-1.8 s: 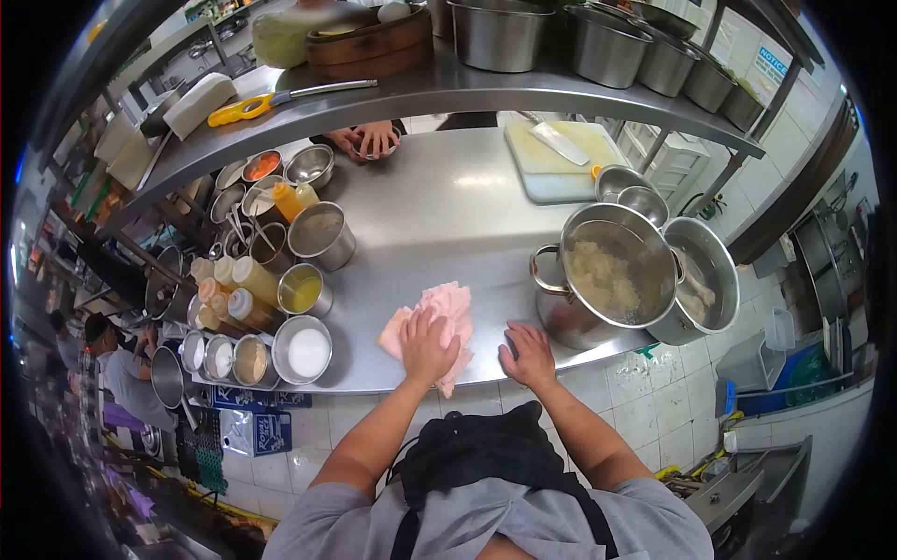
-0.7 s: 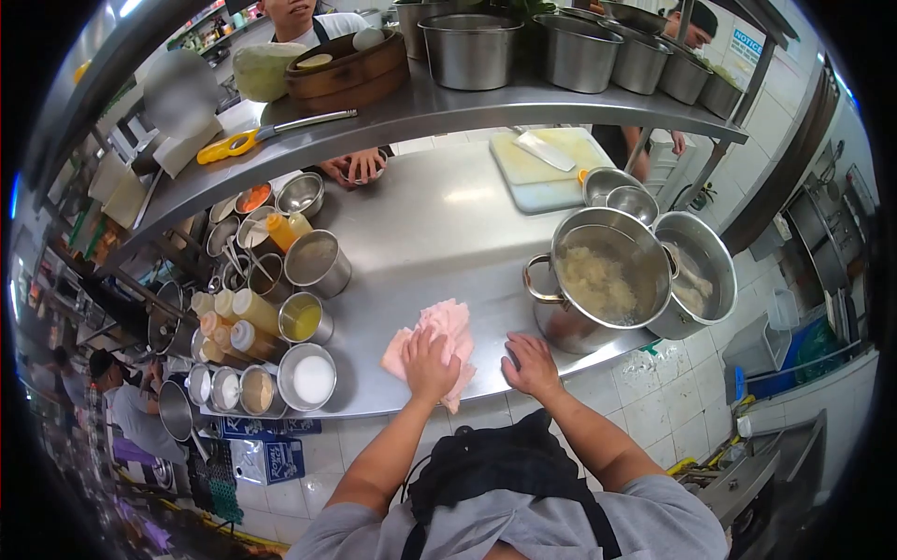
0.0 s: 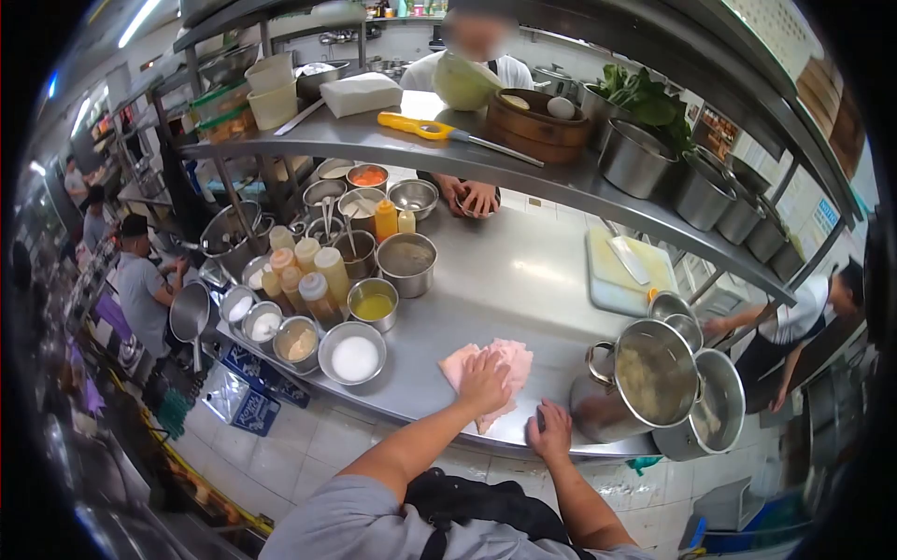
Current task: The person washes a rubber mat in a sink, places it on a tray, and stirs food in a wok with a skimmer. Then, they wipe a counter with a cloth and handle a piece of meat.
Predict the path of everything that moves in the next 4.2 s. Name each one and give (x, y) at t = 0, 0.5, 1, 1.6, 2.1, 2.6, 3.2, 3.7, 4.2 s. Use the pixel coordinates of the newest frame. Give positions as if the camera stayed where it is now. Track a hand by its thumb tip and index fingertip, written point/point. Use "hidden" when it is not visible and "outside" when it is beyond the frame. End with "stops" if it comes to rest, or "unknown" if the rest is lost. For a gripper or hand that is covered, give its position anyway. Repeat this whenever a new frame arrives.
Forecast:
pink cloth: (489, 372) (498, 385) (498, 383) (498, 382) (498, 382) (502, 379) (511, 376) stops
left hand: (509, 384)/(507, 367) (521, 398)/(514, 380) (520, 396)/(514, 381) (520, 397)/(514, 381) (521, 395)/(514, 380) (522, 393)/(518, 379) stops

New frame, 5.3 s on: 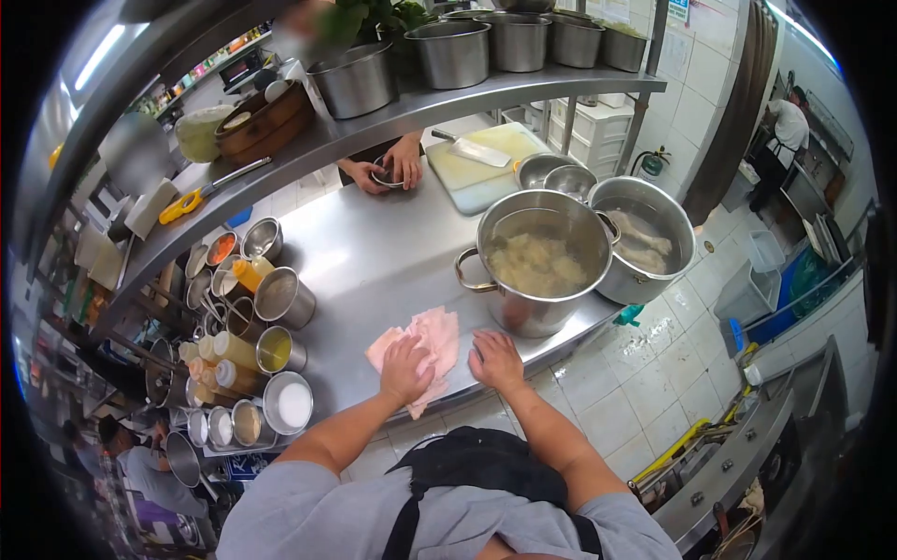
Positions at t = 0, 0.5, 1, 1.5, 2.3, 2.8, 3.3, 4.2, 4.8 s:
pink cloth: (418, 351) (413, 348) (398, 342) (393, 345) (403, 343) (404, 341) (406, 341) (405, 327) (413, 325)
left hand: (431, 369)/(427, 352) (431, 363)/(425, 348) (427, 349)/(418, 338) (425, 349)/(416, 340) (429, 350)/(420, 340) (428, 349)/(421, 339) (430, 349)/(421, 338) (432, 333)/(423, 324) (434, 333)/(426, 323)
right hand: (475, 353)/(477, 341) (474, 351)/(475, 341) (471, 352)/(470, 340) (470, 352)/(469, 342) (472, 353)/(472, 341) (475, 354)/(475, 342) (476, 355)/(476, 342) (578, 467)/(583, 467) (578, 441)/(578, 446)

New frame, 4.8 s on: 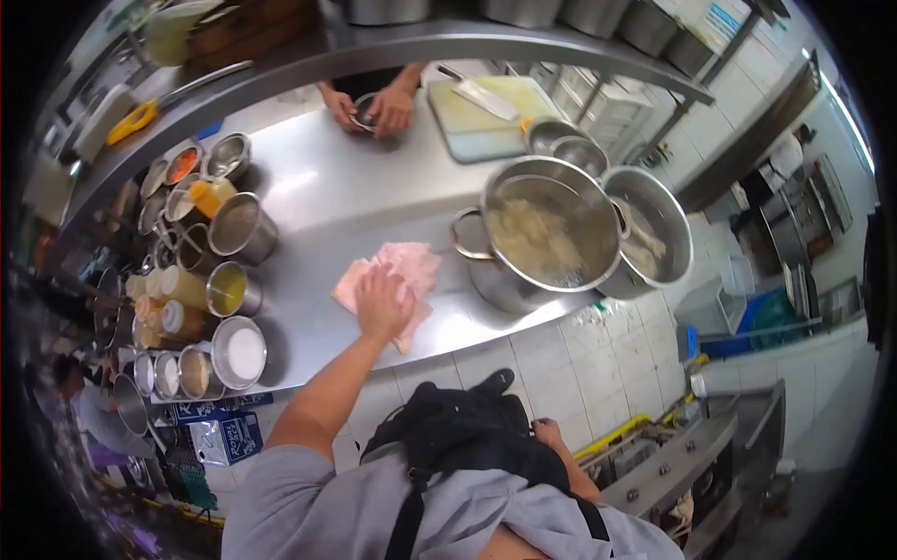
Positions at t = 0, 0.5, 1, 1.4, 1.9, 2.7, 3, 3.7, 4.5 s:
pink cloth: (390, 284) (417, 298) (495, 311) (451, 305) (456, 309) (465, 316) (465, 316) (465, 316) hidden
left hand: (409, 293)/(401, 280) (424, 294)/(415, 275) (515, 305)/(507, 295) (499, 346)/(492, 342) (610, 328)/(599, 325) (676, 330)/(665, 328) (672, 353)/(661, 358) (655, 335)/(645, 346) (653, 277)/(644, 285)
right hand: (533, 421)/(531, 425) (538, 429)/(536, 431) (578, 402)/(574, 408) (616, 381)/(612, 387) (664, 343)/(660, 343) (697, 389)/(695, 393) (708, 371)/(708, 372) (713, 308)/(712, 311) (696, 260)/(695, 264)

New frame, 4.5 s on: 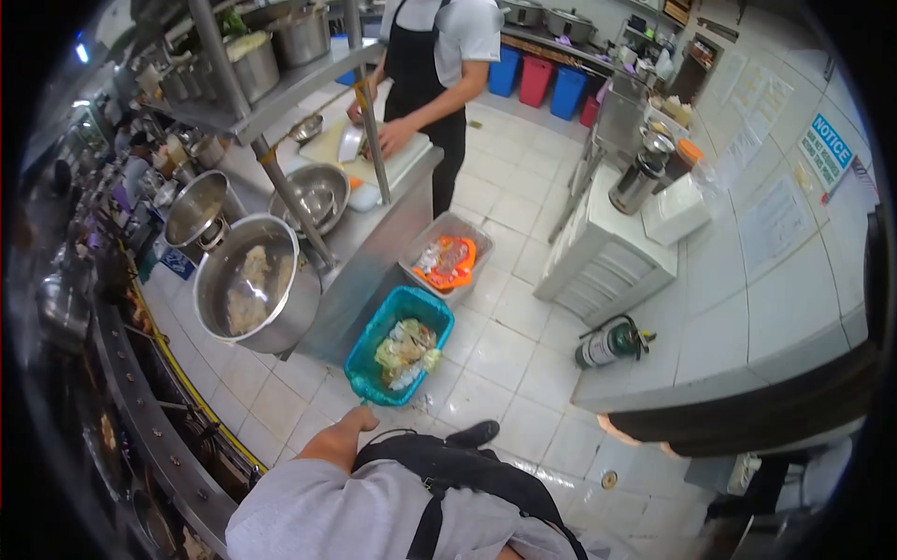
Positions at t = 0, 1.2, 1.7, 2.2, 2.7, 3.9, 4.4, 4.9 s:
piece of brown cooked meat: (366, 146) (366, 146) (366, 146) (366, 146) (366, 146) (367, 113) (398, 112) (403, 120)
left hand: (378, 419)/(370, 416) (267, 126)/(255, 114) (201, 38)/(184, 30) (198, 23)/(194, 35) (214, 17)/(207, 31) (187, 40)/(179, 55) (186, 44)/(176, 57) (184, 52)/(171, 67)
right hand: (521, 490)/(521, 494) (546, 304)/(548, 309) (523, 279)/(527, 285) (494, 261)/(498, 263) (392, 96)/(393, 95) (372, 116)/(374, 99) (400, 111)/(406, 90) (406, 118)/(412, 95)

